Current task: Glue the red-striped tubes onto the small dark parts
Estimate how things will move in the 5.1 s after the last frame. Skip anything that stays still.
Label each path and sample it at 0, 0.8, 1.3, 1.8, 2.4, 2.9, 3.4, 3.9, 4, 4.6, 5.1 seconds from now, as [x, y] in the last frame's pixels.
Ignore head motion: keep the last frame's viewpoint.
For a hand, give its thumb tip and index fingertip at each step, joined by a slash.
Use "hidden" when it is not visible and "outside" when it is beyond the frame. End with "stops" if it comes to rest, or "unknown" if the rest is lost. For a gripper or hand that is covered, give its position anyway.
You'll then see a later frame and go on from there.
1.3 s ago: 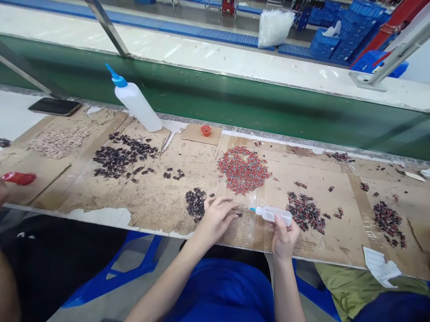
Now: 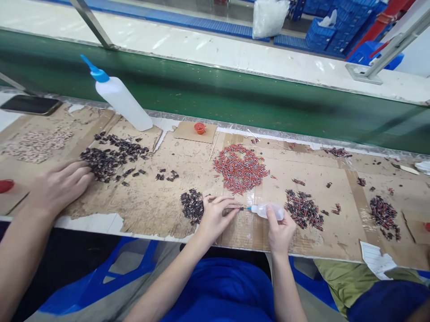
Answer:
small dark part: [241, 209] [242, 209] [236, 207] [236, 207] [236, 207] [242, 214] [243, 222] [245, 222] [245, 222] [287, 222] hidden
red-striped tube: hidden hidden hidden hidden [250, 221] [249, 217] [246, 223] [246, 223] [246, 222] [287, 222] hidden
left hand: [237, 209]/[239, 208] [236, 209]/[240, 208] [236, 195]/[236, 193] [238, 203]/[246, 203] [237, 211]/[243, 205] [239, 215]/[245, 215] [240, 221]/[247, 222] [242, 225]/[249, 224] [241, 225]/[248, 223] [233, 215]/[238, 204] [218, 200]/[222, 202]
right hand: [269, 205]/[266, 211] [275, 207]/[273, 209] [258, 208]/[280, 206] [247, 227]/[254, 217] [251, 223]/[249, 220] [249, 221]/[249, 215] [247, 224]/[244, 223] [248, 226]/[244, 223] [247, 227]/[244, 224] [289, 228]/[291, 218] [260, 212]/[267, 203]

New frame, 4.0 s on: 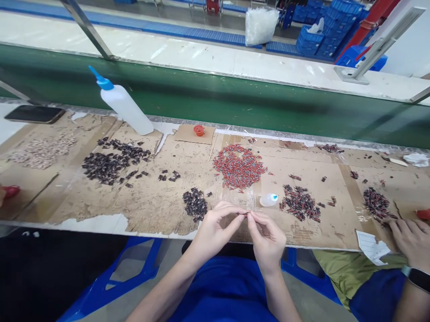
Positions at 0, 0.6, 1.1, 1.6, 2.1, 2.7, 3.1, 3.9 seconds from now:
small glue bottle with teal tip: [269, 199] [269, 199] [266, 202] [264, 204] [257, 201] [258, 203] [258, 204] [266, 201]
small dark part: [245, 214] [285, 213] hidden hidden hidden hidden hidden hidden
red-striped tube: [247, 214] [285, 213] hidden hidden hidden hidden hidden hidden
small dark part: hidden hidden [219, 197] [234, 201] stops
left hand: [242, 216]/[248, 215] [234, 209]/[238, 198] [219, 197]/[223, 198] [229, 202]/[234, 199] [230, 201]/[233, 199] [230, 201]/[232, 199] [230, 201]/[233, 200] [231, 189]/[236, 191]
right hand: [248, 219]/[245, 216] [287, 218]/[288, 209] [259, 205]/[266, 198] [263, 203]/[263, 202] [259, 199]/[256, 203] [259, 199]/[257, 206] [259, 199]/[258, 209] [259, 205]/[282, 202]

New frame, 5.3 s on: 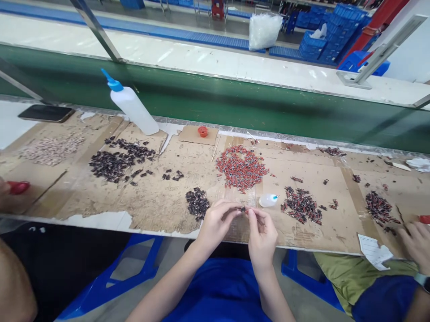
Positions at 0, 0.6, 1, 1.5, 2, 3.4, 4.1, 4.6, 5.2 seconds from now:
small dark part: [242, 209] [245, 214] [248, 214] [254, 218] hidden hidden hidden hidden hidden
red-striped tube: [247, 209] [246, 213] [249, 214] [255, 217] hidden hidden hidden hidden hidden
left hand: [239, 209]/[244, 208] [243, 214]/[248, 214] [246, 219]/[250, 215] [253, 222]/[256, 217] [207, 192]/[207, 192] [236, 204]/[239, 199] [236, 205]/[238, 198] [236, 204]/[237, 198] [230, 196]/[233, 192]
right hand: [250, 213]/[247, 210] [248, 215]/[245, 216] [250, 218]/[247, 217] [256, 223]/[256, 216] [271, 208]/[284, 196] [263, 200]/[261, 206] [264, 200]/[262, 204] [262, 200]/[260, 204] [261, 204]/[277, 203]

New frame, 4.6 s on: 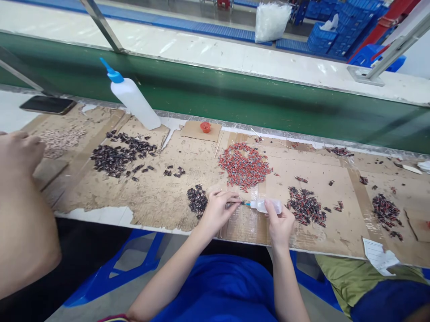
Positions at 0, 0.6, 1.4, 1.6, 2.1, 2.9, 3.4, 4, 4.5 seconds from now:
small glue bottle with teal tip: [266, 206] [271, 202] [268, 197] stops
small dark part: [242, 203] [241, 204] [244, 205] [245, 206] [246, 207] [250, 213] [249, 211] [252, 215] hidden
left hand: [239, 203]/[240, 197] [233, 195]/[235, 191] [242, 209]/[251, 213] [242, 209]/[249, 210] [242, 206]/[246, 207] [248, 212]/[253, 213] [246, 212]/[252, 213] [250, 219]/[254, 215] [198, 184]/[203, 184]
right hand: [266, 201]/[263, 204] [264, 205]/[281, 204] [248, 216]/[252, 211] [255, 213]/[253, 212] [253, 213]/[251, 207] [251, 214]/[249, 211] [250, 214]/[247, 210] [254, 219]/[252, 215] [275, 208]/[288, 197]

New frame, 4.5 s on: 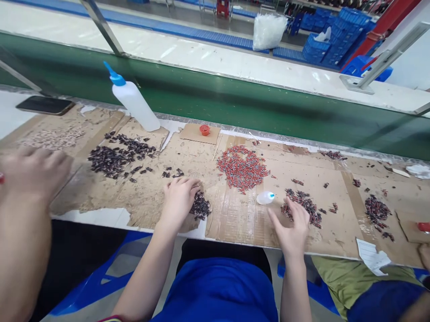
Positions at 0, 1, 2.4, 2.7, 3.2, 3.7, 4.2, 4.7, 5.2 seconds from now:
small glue bottle with teal tip: [265, 198] [267, 204] [259, 206] [263, 205] [270, 202] stops
small dark part: hidden [234, 202] [236, 202] [236, 202] [236, 202] [236, 202] [236, 202] [243, 210] [245, 214]
left hand: [197, 185]/[202, 185] [230, 202]/[236, 199] [231, 201]/[237, 201] [230, 202]/[236, 200] [232, 187]/[230, 188] [238, 206]/[243, 205] [236, 202]/[240, 197] [241, 209]/[245, 210] [245, 214]/[248, 216]
right hand: [272, 209]/[285, 198] [267, 205]/[265, 204] [259, 202]/[257, 210] [267, 203]/[265, 208] [259, 203]/[277, 204] [244, 224]/[249, 213] [254, 216]/[251, 211] [250, 212]/[248, 211] [247, 215]/[247, 216]

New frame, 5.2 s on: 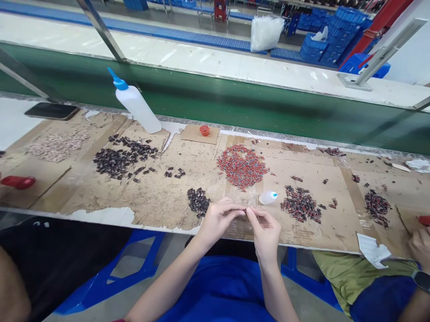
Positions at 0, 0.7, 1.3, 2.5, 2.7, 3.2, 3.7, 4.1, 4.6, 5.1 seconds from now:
small glue bottle with teal tip: [268, 197] [268, 197] [268, 197] [271, 199] [270, 202] [258, 203] [258, 203] [257, 203] [268, 203] [268, 201]
small dark part: [245, 210] [248, 210] [273, 212] hidden hidden hidden hidden hidden hidden hidden
red-striped tube: [246, 210] [249, 210] [274, 212] hidden hidden hidden hidden hidden hidden hidden
left hand: [245, 210]/[248, 211] [247, 213]/[250, 212] [228, 200]/[231, 185] [233, 202]/[236, 200] [233, 201]/[236, 198] [232, 200]/[236, 194] [232, 200]/[236, 197] [232, 200]/[236, 199] [233, 201]/[237, 200] [242, 191]/[245, 193]
right hand: [247, 210]/[247, 212] [249, 211]/[249, 212] [278, 213]/[277, 210] [270, 204]/[271, 199] [269, 202]/[268, 201] [259, 200]/[257, 205] [259, 200]/[257, 206] [257, 200]/[256, 206] [269, 200]/[267, 202] [258, 201]/[276, 198]

